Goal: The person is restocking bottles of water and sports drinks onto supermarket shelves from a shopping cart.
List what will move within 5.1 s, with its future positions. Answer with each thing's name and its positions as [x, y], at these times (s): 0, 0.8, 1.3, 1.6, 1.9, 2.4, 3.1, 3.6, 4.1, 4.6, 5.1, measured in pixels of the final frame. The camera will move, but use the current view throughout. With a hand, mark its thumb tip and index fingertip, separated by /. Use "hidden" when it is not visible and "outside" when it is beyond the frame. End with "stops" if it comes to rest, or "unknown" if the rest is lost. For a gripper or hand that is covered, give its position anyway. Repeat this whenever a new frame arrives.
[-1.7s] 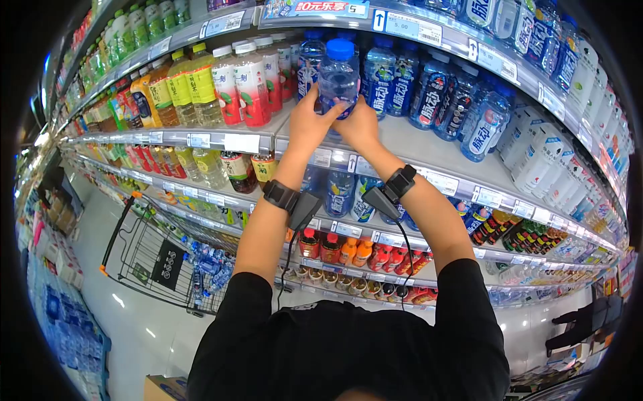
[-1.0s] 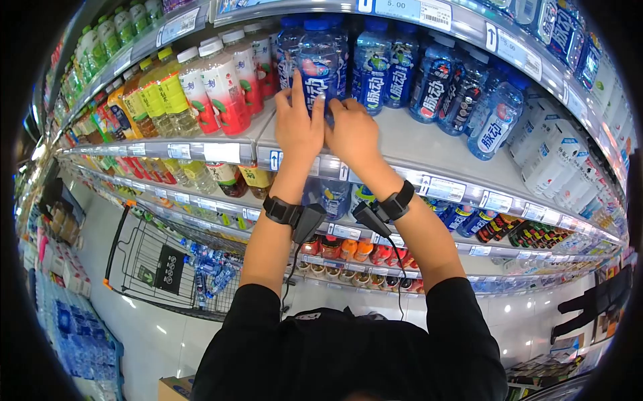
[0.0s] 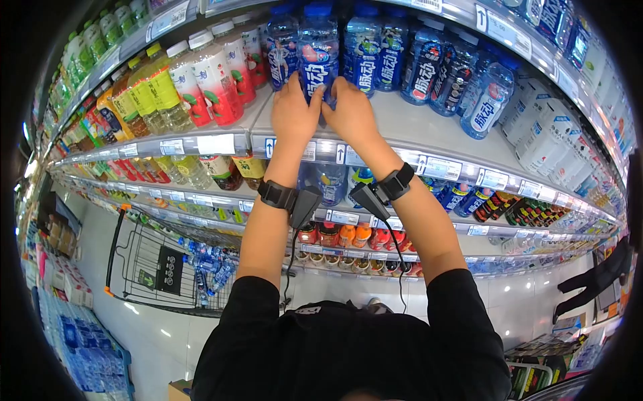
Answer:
left hand: [321, 90]/[295, 75] [331, 107]/[297, 85] [327, 104]/[286, 71] [326, 103]/[284, 66] [327, 98]/[281, 63] [361, 250]/[356, 232] [297, 344]/[296, 342] [212, 339]/[216, 338] [187, 328]/[197, 330] [168, 274]/[172, 275] [184, 258]/[187, 261]
right hand: [327, 100]/[338, 91] outside [482, 384]/outside [498, 371]/outside [509, 389]/outside unknown

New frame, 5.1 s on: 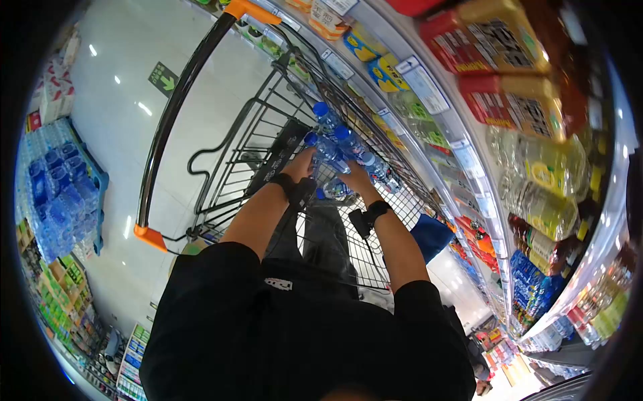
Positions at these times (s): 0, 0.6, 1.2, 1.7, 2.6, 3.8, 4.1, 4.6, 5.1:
blue sports drink bottle with lime label: [330, 153] [335, 161] [342, 176] [406, 264] [429, 398] [504, 331] [510, 327] [513, 323] [507, 339]
left hand: [318, 152]/[316, 151] [328, 158]/[327, 153] [340, 188]/[328, 182] [415, 301]/[417, 286] outside [484, 370]/[499, 332] [502, 364]/[500, 341] [490, 353]/[516, 334] [493, 368]/[495, 353]
right hand: [337, 174]/[348, 161] [318, 164]/[334, 149] [326, 194]/[343, 172] [396, 283]/[421, 271] outside [525, 356]/[537, 335] [531, 344]/[539, 330] [531, 344]/[537, 332] [524, 357]/[537, 347]

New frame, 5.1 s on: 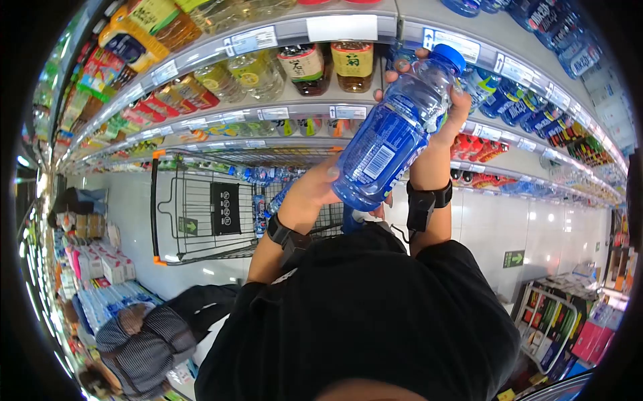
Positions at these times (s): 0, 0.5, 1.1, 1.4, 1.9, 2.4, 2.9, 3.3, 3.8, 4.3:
blue sports drink bottle with lime label: [396, 132] [373, 126] [424, 165] [497, 173] [589, 199] [600, 151] [588, 80] [552, 23] [547, 16] [534, 1]
left hand: [329, 170]/[390, 165] [321, 184]/[368, 162] [358, 183]/[395, 176] [445, 183]/[465, 170] [564, 186]/[563, 164] [587, 139]/[607, 118] [576, 84]/[579, 61] [550, 44]/[540, 16] [545, 44]/[535, 11] [542, 51]/[533, 7]
right hand: [461, 93]/[419, 53] [428, 81]/[371, 52] [420, 184]/[437, 136] [487, 201]/[512, 151] [577, 212]/[596, 178] [596, 139]/[615, 140] [580, 84]/[596, 76] [548, 31]/[557, 19] [547, 31]/[553, 15] [535, 19]/[545, 13]

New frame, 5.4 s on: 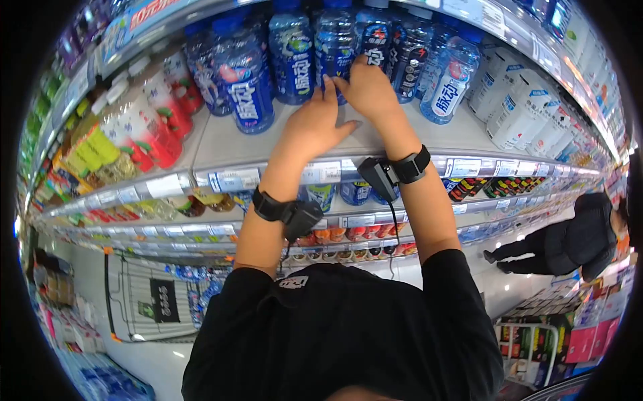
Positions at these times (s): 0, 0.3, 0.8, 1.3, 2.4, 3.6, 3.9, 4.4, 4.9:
sports drink bottle with pale cap and dark label: hidden hidden [222, 274] [222, 274] [217, 277] [143, 375] [148, 398] [203, 388] [376, 351]
left hand: [351, 124]/[325, 78] [331, 190]/[332, 167] [298, 340]/[297, 345] [201, 363]/[209, 363] [200, 268]/[199, 275] [123, 384]/[123, 359] outside/[126, 385] outside/[189, 383] [374, 396]/[376, 364]
right hand: [336, 79]/[361, 69] [388, 142]/[383, 127] [309, 314]/[306, 304] [200, 357]/[198, 352] [218, 287]/[221, 274] [144, 392]/[143, 386] outside outside/[205, 394] [356, 390]/[391, 368]

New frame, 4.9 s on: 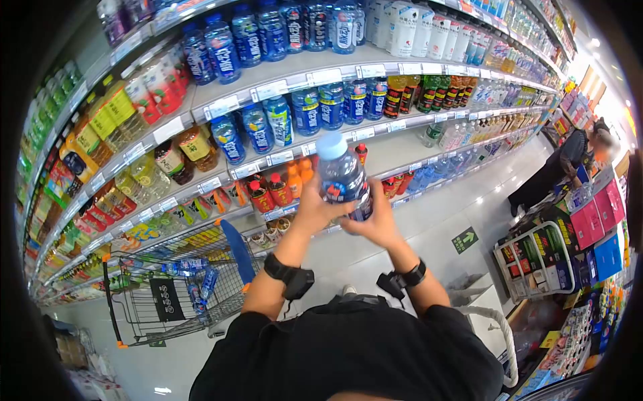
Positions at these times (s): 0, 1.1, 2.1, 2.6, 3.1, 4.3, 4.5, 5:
sports drink bottle with pale cap and dark label: [345, 180] [300, 29] stops
left hand: [354, 203]/[340, 166] [313, 28]/[290, 31] [295, 43]/[282, 28] [295, 46]/[278, 30] [330, 261]/[325, 264] [182, 330]/[180, 327] [165, 309]/[163, 305] [181, 302]/[183, 306]
right hand: [342, 221]/[360, 181] [306, 46]/[309, 32] [301, 45]/[312, 38] [320, 39]/[326, 30] [334, 236]/[329, 231] [180, 314]/[184, 315] [175, 288]/[178, 289] [201, 291]/[204, 286]

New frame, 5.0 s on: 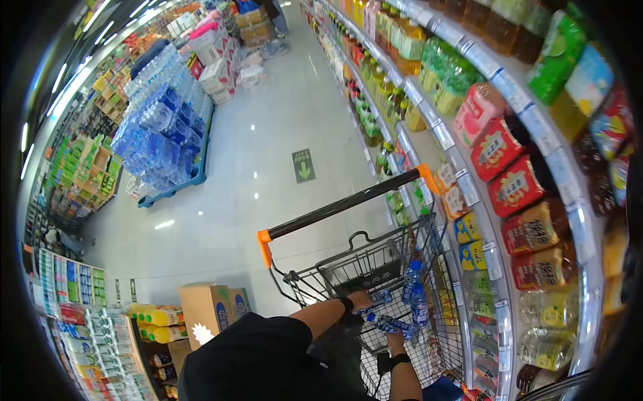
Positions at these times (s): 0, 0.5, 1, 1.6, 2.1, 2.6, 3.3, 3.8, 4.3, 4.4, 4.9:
blue sports drink bottle with lime label: [393, 325] [393, 325] [392, 327] [390, 331] [394, 381] outside outside hidden hidden hidden hidden
left hand: [367, 303]/[362, 305] [365, 310]/[359, 299] [370, 313]/[364, 297] [373, 325]/[376, 321] [421, 369]/[417, 374] outside outside unknown
right hand: [384, 331]/[391, 328] [377, 321]/[393, 331] [394, 321]/[384, 323] [400, 327]/[385, 325] [404, 389]/[400, 372] outside unknown

